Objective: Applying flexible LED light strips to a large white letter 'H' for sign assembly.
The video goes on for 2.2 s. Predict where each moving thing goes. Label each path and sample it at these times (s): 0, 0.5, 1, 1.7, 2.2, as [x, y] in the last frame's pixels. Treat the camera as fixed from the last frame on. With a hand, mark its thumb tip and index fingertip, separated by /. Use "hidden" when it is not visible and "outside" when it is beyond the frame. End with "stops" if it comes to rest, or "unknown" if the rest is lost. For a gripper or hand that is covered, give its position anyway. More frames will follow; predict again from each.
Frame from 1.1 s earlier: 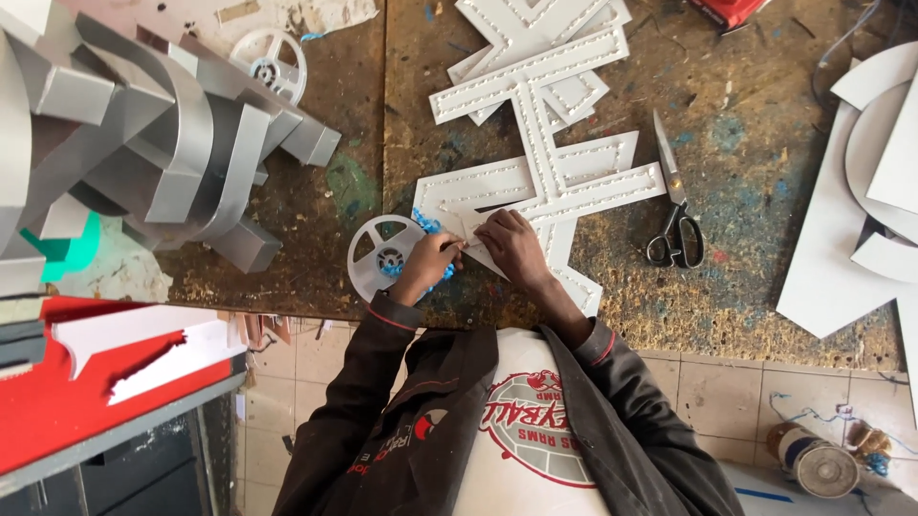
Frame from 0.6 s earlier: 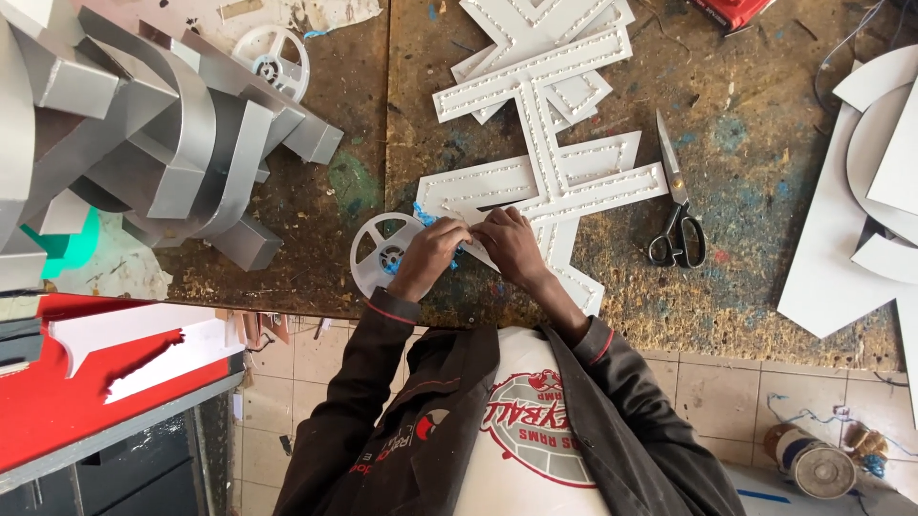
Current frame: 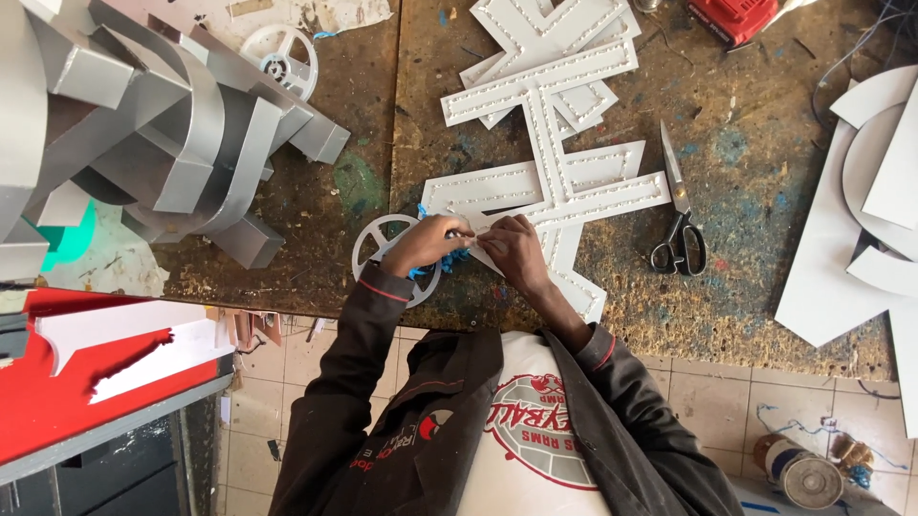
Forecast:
right hand: [476, 243]/[479, 239] [486, 239]/[482, 230] [482, 240]/[486, 235] [482, 241]/[484, 240] [511, 250]/[522, 238]

